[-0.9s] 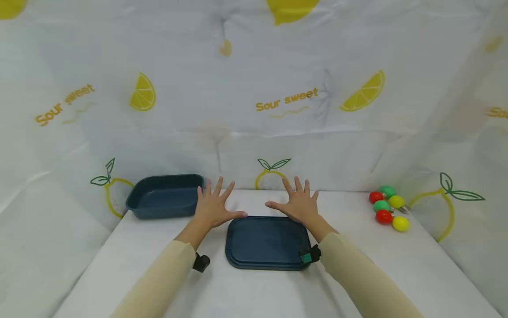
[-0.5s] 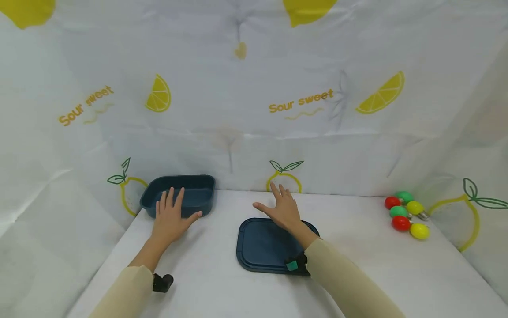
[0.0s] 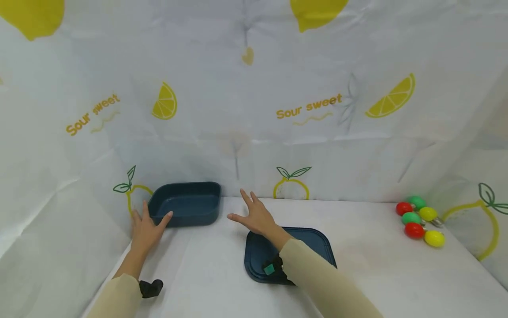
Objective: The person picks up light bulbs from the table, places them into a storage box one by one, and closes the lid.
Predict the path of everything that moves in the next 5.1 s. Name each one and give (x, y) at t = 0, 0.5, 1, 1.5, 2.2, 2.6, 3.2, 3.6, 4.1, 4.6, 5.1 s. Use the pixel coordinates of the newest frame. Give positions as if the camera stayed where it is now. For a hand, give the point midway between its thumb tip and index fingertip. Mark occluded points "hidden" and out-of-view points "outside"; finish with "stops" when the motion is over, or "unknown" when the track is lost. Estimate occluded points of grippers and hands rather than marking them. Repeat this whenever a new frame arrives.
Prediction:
dark blue storage box: (186, 203) (186, 203) (189, 204) (205, 204) (230, 204) (247, 203) (267, 203) (282, 203) (287, 203) stops
left hand: (161, 208) (160, 207) (166, 209) (181, 209) (208, 208) (226, 206) (247, 204) (263, 204) (263, 212) (264, 212) (266, 209)
right hand: (241, 202) (223, 198) (221, 204) (236, 206) (263, 206) (280, 205) (302, 206) (318, 208) (323, 216) stops

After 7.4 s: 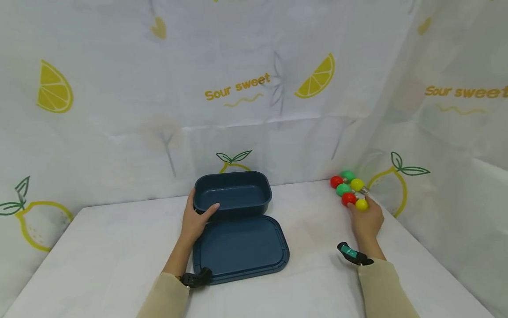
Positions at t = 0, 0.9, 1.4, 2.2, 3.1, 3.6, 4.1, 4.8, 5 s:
yellow light bulb: (361, 205) (364, 202) (348, 185) (289, 153) (265, 158) (258, 167) (257, 177) (253, 185) (253, 185)
right hand: (369, 200) (372, 196) (357, 178) (301, 148) (274, 155) (266, 166) (263, 176) (262, 184) (262, 185)

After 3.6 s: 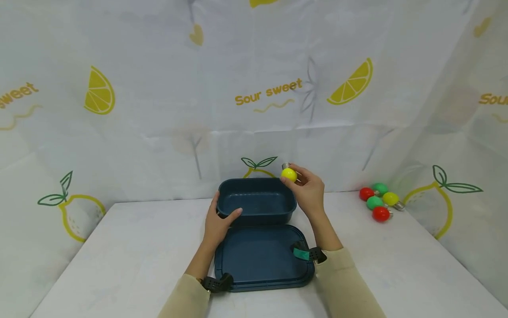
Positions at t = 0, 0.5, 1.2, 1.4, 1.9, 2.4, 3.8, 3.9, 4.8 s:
yellow light bulb: (289, 175) (286, 185) (280, 193) (279, 193) (279, 194) (279, 195) (263, 206) stops
right hand: (292, 173) (288, 183) (286, 191) (286, 192) (286, 193) (286, 194) (325, 189) (338, 190) (390, 209)

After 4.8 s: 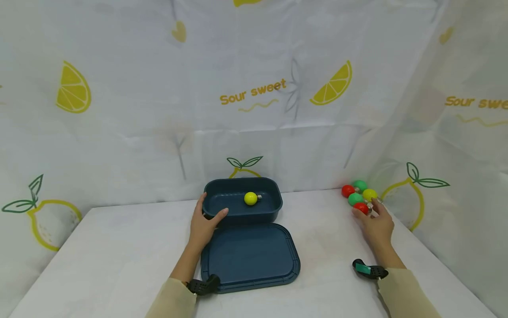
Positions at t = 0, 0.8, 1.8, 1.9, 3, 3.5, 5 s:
red light bulb: (361, 208) (357, 211) (348, 208) (344, 204) (285, 172) (272, 167) (257, 185)
right hand: (369, 205) (363, 209) (352, 204) (349, 201) (285, 168) (272, 165) (258, 183)

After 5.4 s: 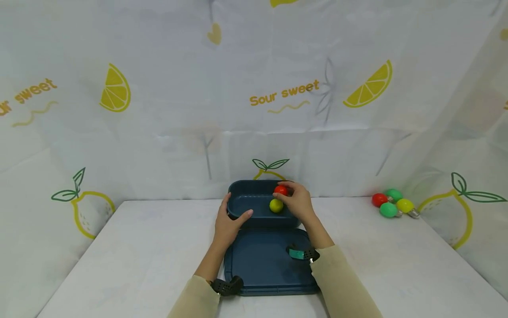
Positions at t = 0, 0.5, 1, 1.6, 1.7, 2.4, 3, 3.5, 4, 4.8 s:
red light bulb: (281, 191) (277, 195) (274, 200) (274, 201) (276, 201) (282, 212) stops
right hand: (282, 190) (278, 194) (275, 199) (275, 199) (275, 199) (298, 180) (356, 189) (375, 204) (388, 207) (383, 211)

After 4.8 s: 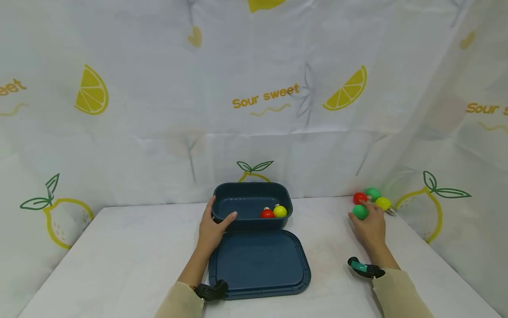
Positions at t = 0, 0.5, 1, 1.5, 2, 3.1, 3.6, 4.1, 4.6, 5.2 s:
green light bulb: (360, 212) (354, 211) (343, 212) (338, 213) (331, 214) (328, 214) (327, 209) (312, 200) (296, 187) (283, 181)
right hand: (364, 209) (359, 210) (348, 210) (343, 211) (336, 211) (333, 212) (332, 206) (317, 196) (302, 183) (288, 175)

